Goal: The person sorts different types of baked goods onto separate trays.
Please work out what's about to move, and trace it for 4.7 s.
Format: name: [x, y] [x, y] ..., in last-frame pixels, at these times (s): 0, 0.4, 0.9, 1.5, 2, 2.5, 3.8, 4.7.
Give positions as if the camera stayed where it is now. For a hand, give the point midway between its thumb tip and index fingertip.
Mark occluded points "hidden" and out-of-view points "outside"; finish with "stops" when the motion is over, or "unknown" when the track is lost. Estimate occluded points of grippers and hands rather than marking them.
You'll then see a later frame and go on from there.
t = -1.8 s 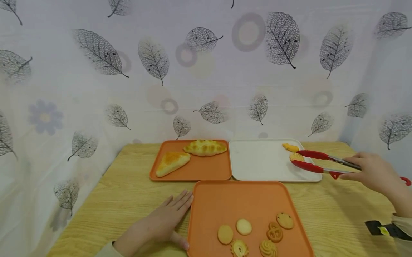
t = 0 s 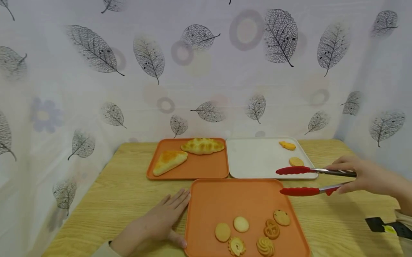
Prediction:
red-tipped metal tongs: [322, 181] [315, 196] [310, 201] [306, 189] [302, 172] [301, 155] [294, 147] [296, 146]
chocolate chip cookie: [281, 217] [281, 217] [280, 216] [272, 199] [264, 174] [268, 150] [268, 143] [269, 145]
right hand: [332, 180] [325, 193] [319, 198] [314, 189] [306, 173] [310, 158] [300, 149] [303, 149]

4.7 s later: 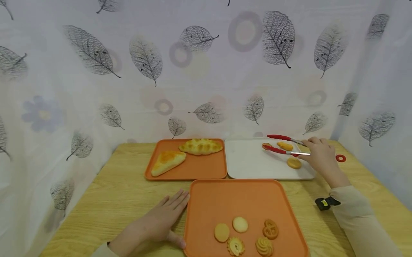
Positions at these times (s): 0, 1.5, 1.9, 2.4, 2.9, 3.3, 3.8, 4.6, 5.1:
red-tipped metal tongs: [294, 146] [301, 182] [303, 196] [303, 210] [300, 204] [301, 200] [301, 182] [307, 170] [308, 173]
pretzel-shaped cookie: [270, 228] [270, 228] [270, 228] [270, 228] [268, 215] [268, 208] [268, 182] [279, 167] [280, 170]
right hand: [301, 150] [310, 184] [313, 195] [313, 206] [310, 202] [310, 198] [312, 185] [316, 174] [316, 176]

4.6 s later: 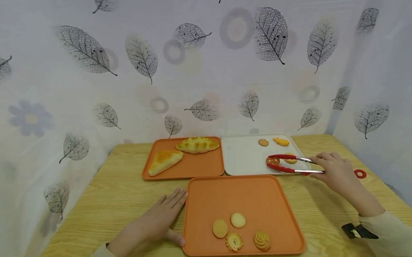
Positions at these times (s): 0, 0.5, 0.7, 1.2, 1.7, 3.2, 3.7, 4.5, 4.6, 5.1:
red-tipped metal tongs: [301, 165] [302, 167] [302, 166] [296, 166] [282, 178] [270, 209] [271, 206] [282, 182] [283, 178] [286, 163]
pale round cookie: [238, 220] [238, 220] [238, 220] [238, 220] [238, 220] [236, 222] [238, 216] [248, 184] [250, 179] [254, 160]
right hand: [310, 169] [310, 171] [311, 169] [305, 171] [289, 181] [279, 210] [281, 207] [291, 184] [291, 181] [294, 167]

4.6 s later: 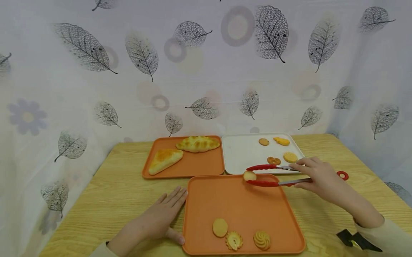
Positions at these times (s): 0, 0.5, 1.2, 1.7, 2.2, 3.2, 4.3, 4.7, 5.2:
red-tipped metal tongs: [283, 176] [286, 160] [278, 144] [275, 143] [271, 142] [273, 144] [283, 182] [285, 199] [289, 210]
pale round cookie: [250, 176] [255, 157] [252, 141] [251, 140] stops
right hand: [291, 178] [294, 164] [286, 147] [282, 145] [277, 144] [281, 147] [294, 183] [297, 196] [296, 206]

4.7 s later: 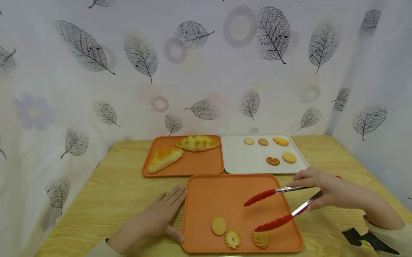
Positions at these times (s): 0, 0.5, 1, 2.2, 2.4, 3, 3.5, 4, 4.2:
red-tipped metal tongs: [286, 202] [290, 212] [285, 206] [288, 166] [287, 164] [285, 161] [286, 163] [286, 160] [282, 162]
swirl butter cookie: [260, 239] [260, 239] [253, 225] [254, 165] [255, 162] [256, 158] [258, 160] [261, 163] [261, 163]
right hand: [298, 199] [297, 209] [292, 205] [295, 170] [292, 166] [292, 164] [293, 166] [294, 164] [291, 166]

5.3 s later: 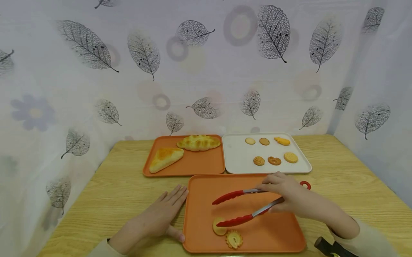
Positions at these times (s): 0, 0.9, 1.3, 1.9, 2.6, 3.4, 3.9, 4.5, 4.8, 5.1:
red-tipped metal tongs: [254, 202] [254, 205] [254, 202] [266, 180] [270, 157] [262, 143] [258, 143] [255, 143] [255, 144] [259, 145]
oval golden biscuit: [220, 226] [220, 216] [219, 213] [229, 182] [239, 155] [236, 140] stops
right hand: [261, 202] [262, 205] [261, 202] [272, 183] [278, 159] [269, 145] [264, 144] [261, 145] [261, 146] [265, 147]

